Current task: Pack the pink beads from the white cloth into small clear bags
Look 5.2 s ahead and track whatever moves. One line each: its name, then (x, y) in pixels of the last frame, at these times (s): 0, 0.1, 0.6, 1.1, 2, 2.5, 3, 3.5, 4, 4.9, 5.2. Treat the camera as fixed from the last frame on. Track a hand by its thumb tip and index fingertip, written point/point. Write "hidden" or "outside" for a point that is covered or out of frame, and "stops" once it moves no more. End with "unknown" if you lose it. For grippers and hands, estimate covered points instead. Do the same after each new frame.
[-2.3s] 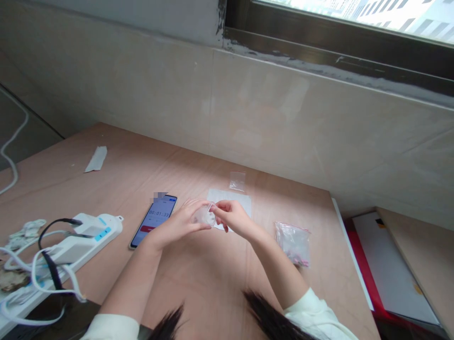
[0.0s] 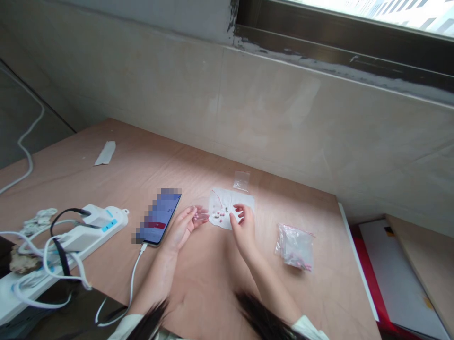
small clear zip bag: (200, 215) (199, 216) (201, 217) (202, 218) (202, 218) (201, 219) (200, 219) (216, 216) (222, 221) (228, 233) (228, 226)
left hand: (198, 209)/(203, 208) (196, 208)/(202, 208) (199, 210)/(205, 210) (200, 211)/(205, 211) (198, 210)/(204, 211) (198, 210)/(205, 210) (198, 212)/(203, 211) (200, 211)/(205, 208) (217, 216)/(219, 215) (226, 224)/(227, 228) (226, 222)/(227, 228)
right hand: (231, 214)/(232, 207) (227, 216)/(224, 212) (229, 216)/(227, 218) (236, 217)/(234, 213) (224, 204)/(221, 203) (228, 204)/(226, 205) (217, 212)/(215, 213) (228, 210)/(229, 210) (232, 215)/(233, 217) (231, 222)/(231, 227) (233, 220)/(237, 226)

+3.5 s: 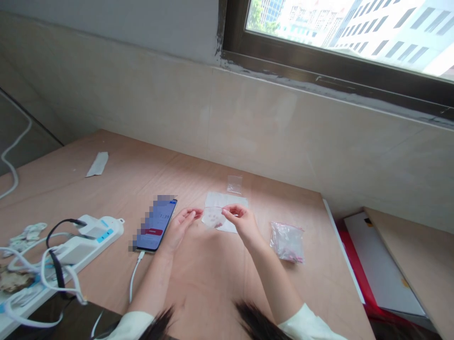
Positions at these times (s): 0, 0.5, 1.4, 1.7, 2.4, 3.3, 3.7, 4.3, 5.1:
small clear zip bag: (212, 217) (219, 221) (225, 232) (224, 225) (231, 231) (295, 237) hidden hidden hidden
small clear zip bag: (234, 184) (234, 184) (234, 184) (234, 184) (234, 184) (234, 184) (234, 183) (219, 227) (216, 233)
left hand: (197, 213)/(201, 211) (213, 216)/(215, 216) (222, 223)/(223, 228) (222, 222)/(224, 227) (223, 222)/(224, 225) (209, 231)/(208, 238) (207, 230)/(207, 240) (205, 223)/(208, 222) (218, 233)/(218, 232)
right hand: (223, 210)/(224, 211) (227, 215)/(229, 217) (227, 221)/(227, 226) (228, 220)/(232, 226) (233, 232)/(231, 235) (294, 227)/(297, 221) (237, 191)/(233, 189) (233, 230)/(233, 233) (219, 230)/(218, 237)

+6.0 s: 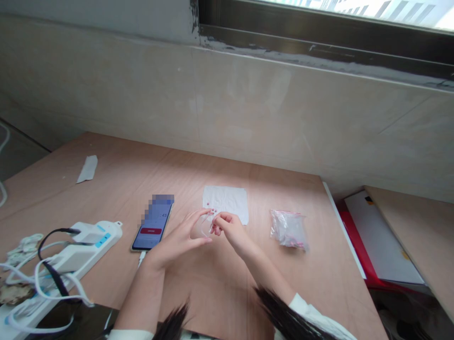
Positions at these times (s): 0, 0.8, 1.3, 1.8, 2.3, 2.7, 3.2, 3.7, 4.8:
small clear zip bag: (206, 225) (200, 217) (205, 215) (204, 214) (204, 214) (201, 213) stops
left hand: (209, 239)/(211, 211) (206, 222)/(205, 208) (206, 222)/(204, 208) (205, 221)/(203, 208) (205, 219)/(203, 207) (203, 218)/(201, 206) stops
right hand: (215, 221)/(216, 228) (208, 211)/(207, 213) (213, 211)/(211, 212) (213, 214)/(209, 215) (213, 210)/(209, 212) (211, 210)/(207, 211) (209, 207)/(205, 205) (202, 207)/(201, 207) (205, 207)/(203, 209)

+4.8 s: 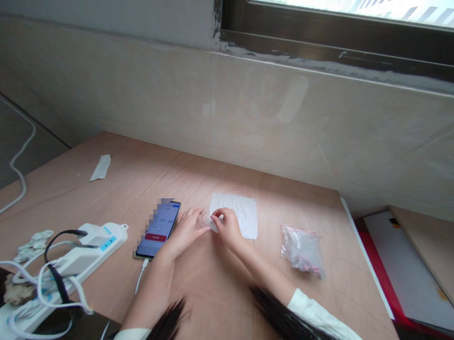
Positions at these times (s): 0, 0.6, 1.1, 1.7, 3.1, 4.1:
small clear zip bag: (206, 220) (224, 247) (233, 241) (235, 242) (305, 248) (305, 248)
pink beads: hidden (220, 261) (231, 255) hidden hidden hidden
left hand: (208, 226)/(206, 212) (222, 233)/(223, 236) (233, 231)/(231, 237) (238, 238)/(234, 243) (216, 246)/(216, 248) (215, 247)/(215, 254)
right hand: (213, 217)/(211, 219) (240, 235)/(238, 231) (249, 229)/(247, 236) (244, 235)/(246, 239) (332, 259)/(334, 257) (263, 247)/(258, 255)

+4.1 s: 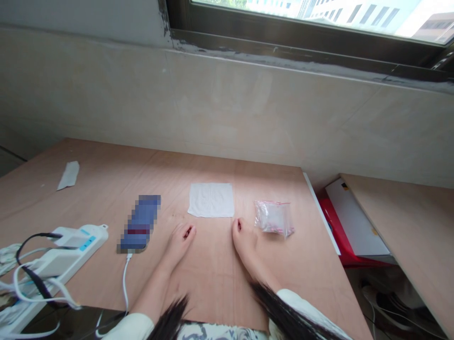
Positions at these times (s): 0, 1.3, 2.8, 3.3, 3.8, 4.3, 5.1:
left hand: (195, 228)/(195, 234) (192, 227)/(196, 225) (192, 229)/(194, 226) (194, 228)/(193, 233) stops
right hand: (238, 221)/(235, 229) (234, 219)/(231, 213) (236, 222)/(234, 223) (238, 220)/(237, 222) (236, 221)/(235, 230) (235, 221)/(235, 230) (278, 218)/(287, 215)

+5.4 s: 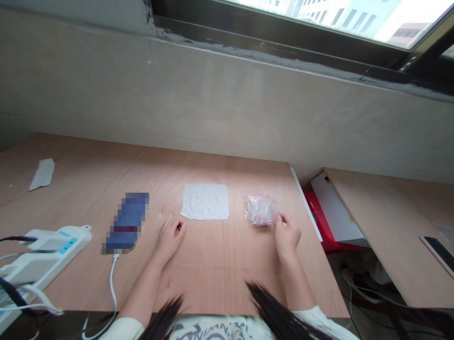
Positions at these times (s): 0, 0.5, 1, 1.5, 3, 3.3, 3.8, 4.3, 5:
small clear zip bag: (264, 211) (260, 211) (265, 213) (210, 220) (197, 225) (192, 211) (189, 210) stops
left hand: (185, 224)/(184, 230) (184, 226)/(184, 231) (185, 218)/(187, 220) (197, 226)/(200, 228) (186, 222)/(186, 230) (179, 212)/(179, 215) (178, 211)/(176, 218) (178, 209)/(176, 218) (183, 209)/(179, 218)
right hand: (279, 215)/(276, 214) (266, 213)/(270, 221) (279, 206)/(276, 205) (217, 212)/(212, 211) (201, 216)/(201, 215) (204, 205)/(206, 210) stops

